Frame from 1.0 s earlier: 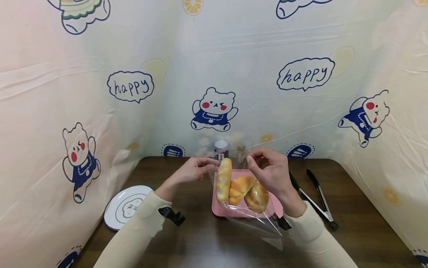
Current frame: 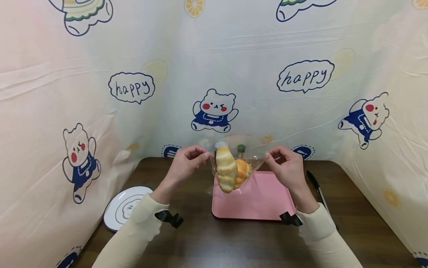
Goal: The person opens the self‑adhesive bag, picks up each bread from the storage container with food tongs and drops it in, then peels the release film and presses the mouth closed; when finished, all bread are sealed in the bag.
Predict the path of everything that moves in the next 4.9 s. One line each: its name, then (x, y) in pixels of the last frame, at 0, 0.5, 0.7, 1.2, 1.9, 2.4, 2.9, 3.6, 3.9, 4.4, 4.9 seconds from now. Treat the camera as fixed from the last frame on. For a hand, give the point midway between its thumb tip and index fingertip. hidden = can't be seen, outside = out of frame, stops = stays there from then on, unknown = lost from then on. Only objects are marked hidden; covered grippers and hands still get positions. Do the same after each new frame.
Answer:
clear plastic bag of bread: (233, 172) (234, 178) (233, 174) (229, 177) (217, 181) (220, 183) (222, 188) (223, 190) stops
left hand: (203, 155) (207, 153) (206, 152) (210, 150) (211, 149) (215, 151) (218, 153) (221, 157) stops
right hand: (261, 156) (259, 156) (259, 157) (256, 161) (258, 159) (236, 158) (221, 153) (220, 155) (220, 156) stops

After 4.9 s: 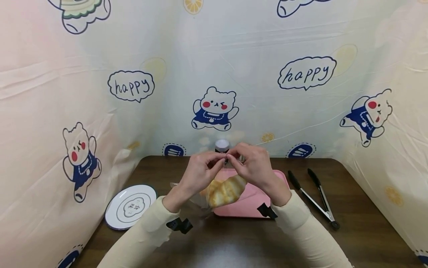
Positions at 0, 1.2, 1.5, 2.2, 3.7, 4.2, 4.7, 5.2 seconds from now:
clear plastic bag of bread: (221, 191) (224, 194) (224, 194) (219, 192) (213, 181) (208, 180) (202, 176) (184, 177)
thin translucent release film strip: hidden hidden hidden hidden (246, 149) (264, 148) (279, 153) (315, 173)
left hand: (220, 160) (221, 163) (221, 162) (218, 160) (201, 151) (190, 148) (182, 147) (174, 146)
right hand: (221, 158) (222, 158) (224, 157) (223, 154) (258, 142) (282, 140) (304, 139) (316, 152)

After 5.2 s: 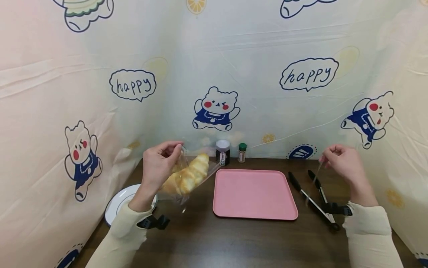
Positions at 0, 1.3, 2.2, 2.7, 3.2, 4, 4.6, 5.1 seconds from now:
clear plastic bag of bread: (186, 177) (192, 180) (196, 181) (196, 181) (197, 182) (208, 182) (221, 174) (226, 175)
left hand: (176, 145) (181, 147) (185, 148) (186, 149) (187, 149) (198, 149) (196, 150) (196, 154)
right hand: (317, 153) (310, 181) (308, 175) (307, 177) unknown

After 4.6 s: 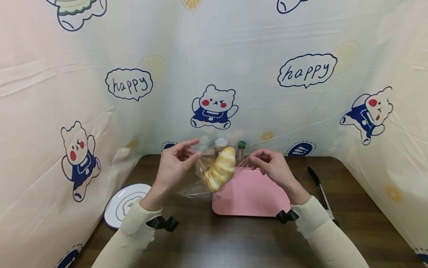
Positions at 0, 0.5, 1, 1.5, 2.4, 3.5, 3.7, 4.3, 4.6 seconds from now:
clear plastic bag of bread: (219, 173) (224, 174) (224, 178) (226, 176) (226, 177) (242, 175) stops
left hand: (193, 149) (194, 153) (191, 152) (188, 155) (191, 157) (207, 161) (219, 154) (241, 160) (235, 158)
right hand: (244, 160) (248, 156) (248, 154) (252, 155) (252, 159) (250, 152) (249, 153) stops

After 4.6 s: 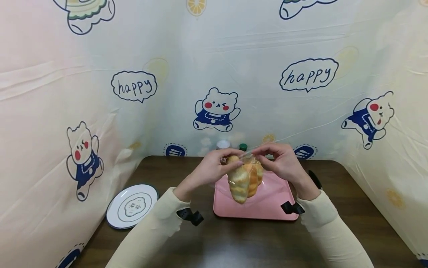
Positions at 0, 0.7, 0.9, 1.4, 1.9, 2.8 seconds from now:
clear plastic bag of bread: (245, 179) (254, 174) (254, 172) (238, 167) (210, 190) (187, 201)
left hand: (237, 159) (223, 171) (218, 171) (202, 160) (182, 162) (166, 172)
right hand: (249, 156) (260, 149) (262, 148) (255, 149) (230, 166) (233, 177)

